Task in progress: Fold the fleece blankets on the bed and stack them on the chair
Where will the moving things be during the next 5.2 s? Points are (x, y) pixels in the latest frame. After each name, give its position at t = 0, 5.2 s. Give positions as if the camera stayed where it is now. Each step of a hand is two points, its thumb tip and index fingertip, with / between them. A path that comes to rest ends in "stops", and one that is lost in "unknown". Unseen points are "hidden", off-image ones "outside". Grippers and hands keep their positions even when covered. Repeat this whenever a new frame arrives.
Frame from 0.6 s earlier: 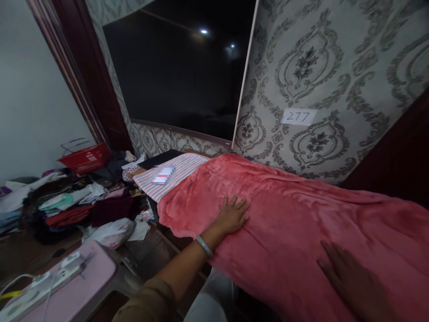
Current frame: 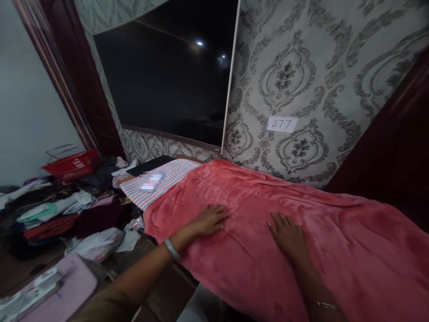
pink fleece blanket: (282, 237) (279, 221)
left hand: (222, 223)/(228, 212) (202, 160)/(201, 162)

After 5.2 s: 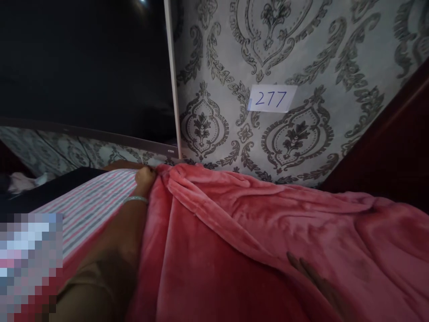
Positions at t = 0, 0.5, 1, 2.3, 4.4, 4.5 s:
pink fleece blanket: (275, 246) (279, 256) (280, 281) outside outside outside
left hand: (153, 171)/(152, 173) (142, 177)/(140, 181) (102, 215)/(105, 218) outside (207, 223)/(204, 230) (224, 236)/(221, 250)

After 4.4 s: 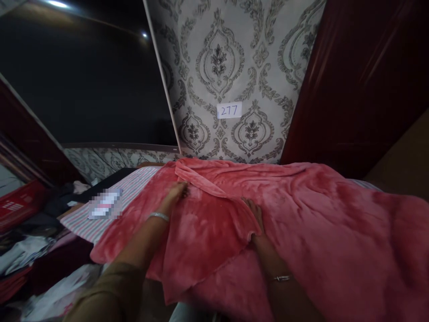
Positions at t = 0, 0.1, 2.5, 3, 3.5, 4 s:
pink fleece blanket: (268, 233) (270, 231) (249, 222) (248, 214) (247, 208) (249, 211)
left hand: (196, 185)/(196, 191) (204, 189)/(204, 198) (149, 185)/(151, 184) (170, 164)/(169, 164) (178, 163)/(178, 162) (173, 162)/(168, 162)

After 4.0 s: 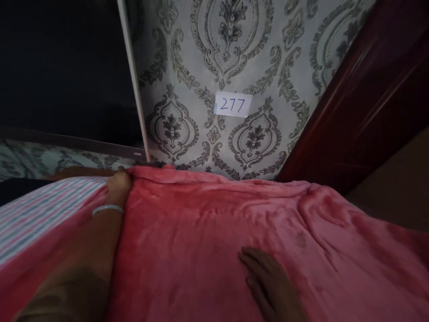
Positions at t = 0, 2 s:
pink fleece blanket: (248, 246) (232, 241)
right hand: (251, 278)/(239, 255) (222, 192)/(219, 184)

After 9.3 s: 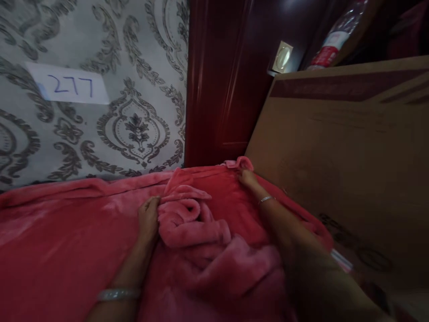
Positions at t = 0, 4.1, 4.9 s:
pink fleece blanket: (161, 246) (174, 243) (166, 245)
right hand: (239, 176)/(236, 171) (234, 188)/(231, 181) (223, 179)/(222, 174)

